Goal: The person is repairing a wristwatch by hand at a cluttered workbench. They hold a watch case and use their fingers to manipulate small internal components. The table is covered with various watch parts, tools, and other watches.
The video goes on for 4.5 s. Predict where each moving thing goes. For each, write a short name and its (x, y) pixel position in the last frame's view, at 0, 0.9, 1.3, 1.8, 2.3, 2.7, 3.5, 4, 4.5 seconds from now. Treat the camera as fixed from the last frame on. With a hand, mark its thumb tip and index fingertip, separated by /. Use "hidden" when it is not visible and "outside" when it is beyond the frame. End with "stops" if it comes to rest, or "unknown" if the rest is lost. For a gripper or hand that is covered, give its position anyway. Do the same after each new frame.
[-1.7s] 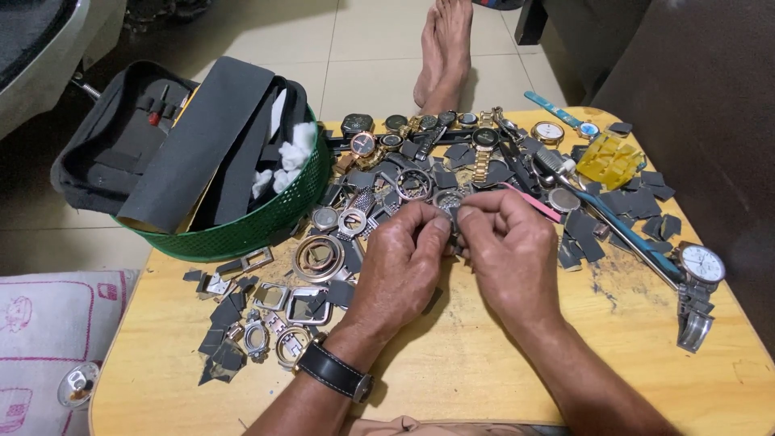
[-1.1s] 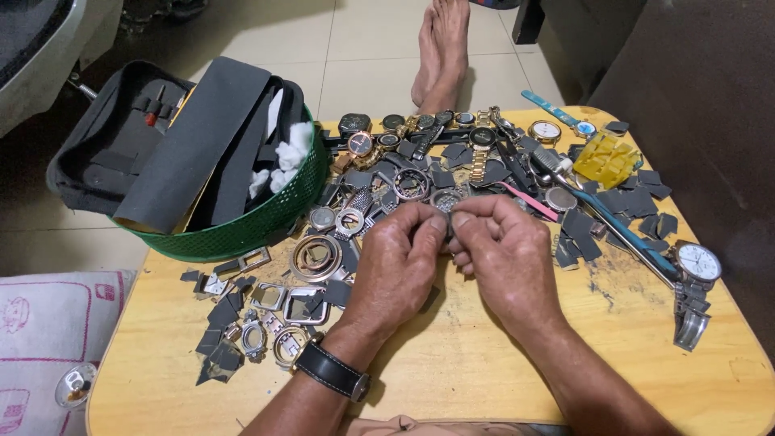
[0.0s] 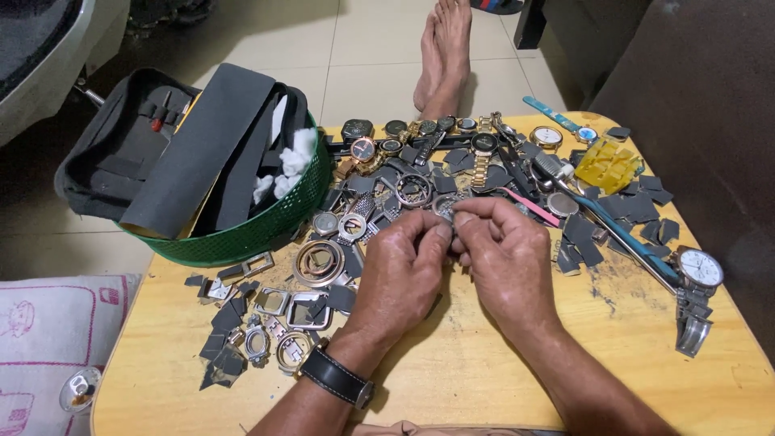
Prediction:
small metal watch case: (453, 235) (451, 233) (444, 224) (444, 219) (453, 226) stops
small dark sandpaper piece: (455, 224) (456, 219) (455, 222) (472, 205) (462, 212) stops
left hand: (441, 231)/(456, 240) (437, 222)/(454, 235) (429, 221)/(449, 230) (424, 213)/(447, 222) (438, 224)/(459, 238) (430, 219)/(453, 237) (433, 228)/(454, 240) (434, 227)/(455, 237) (430, 225)/(453, 230)
right hand: (463, 219)/(454, 208) (463, 216)/(459, 204) (466, 218)/(461, 208) (485, 204)/(479, 193) (470, 211)/(463, 200) (465, 217)/(459, 204) stops

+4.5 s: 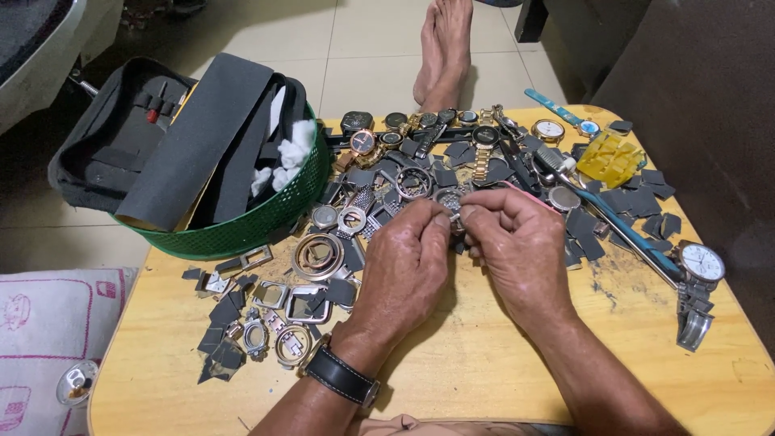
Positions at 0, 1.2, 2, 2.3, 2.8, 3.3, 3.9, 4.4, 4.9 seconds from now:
right hand: (467, 215)/(464, 202) (465, 209)/(463, 197) (464, 213)/(460, 201) (473, 208)/(469, 195) (452, 211)/(454, 206) (474, 214)/(471, 199) (470, 221)/(466, 204) stops

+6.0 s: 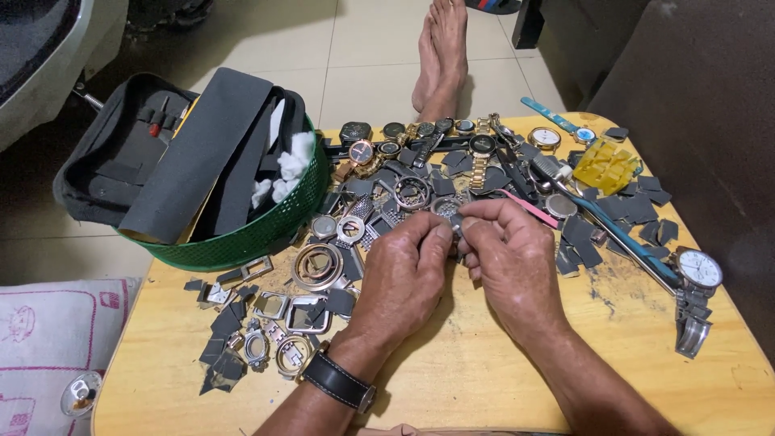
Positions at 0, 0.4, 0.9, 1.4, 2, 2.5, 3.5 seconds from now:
left hand: (437, 232)/(458, 239) (432, 226)/(447, 239) (431, 221)/(450, 238) (438, 217)/(449, 240) (446, 219)/(449, 241) (441, 217)/(457, 240) (441, 227)/(448, 241)

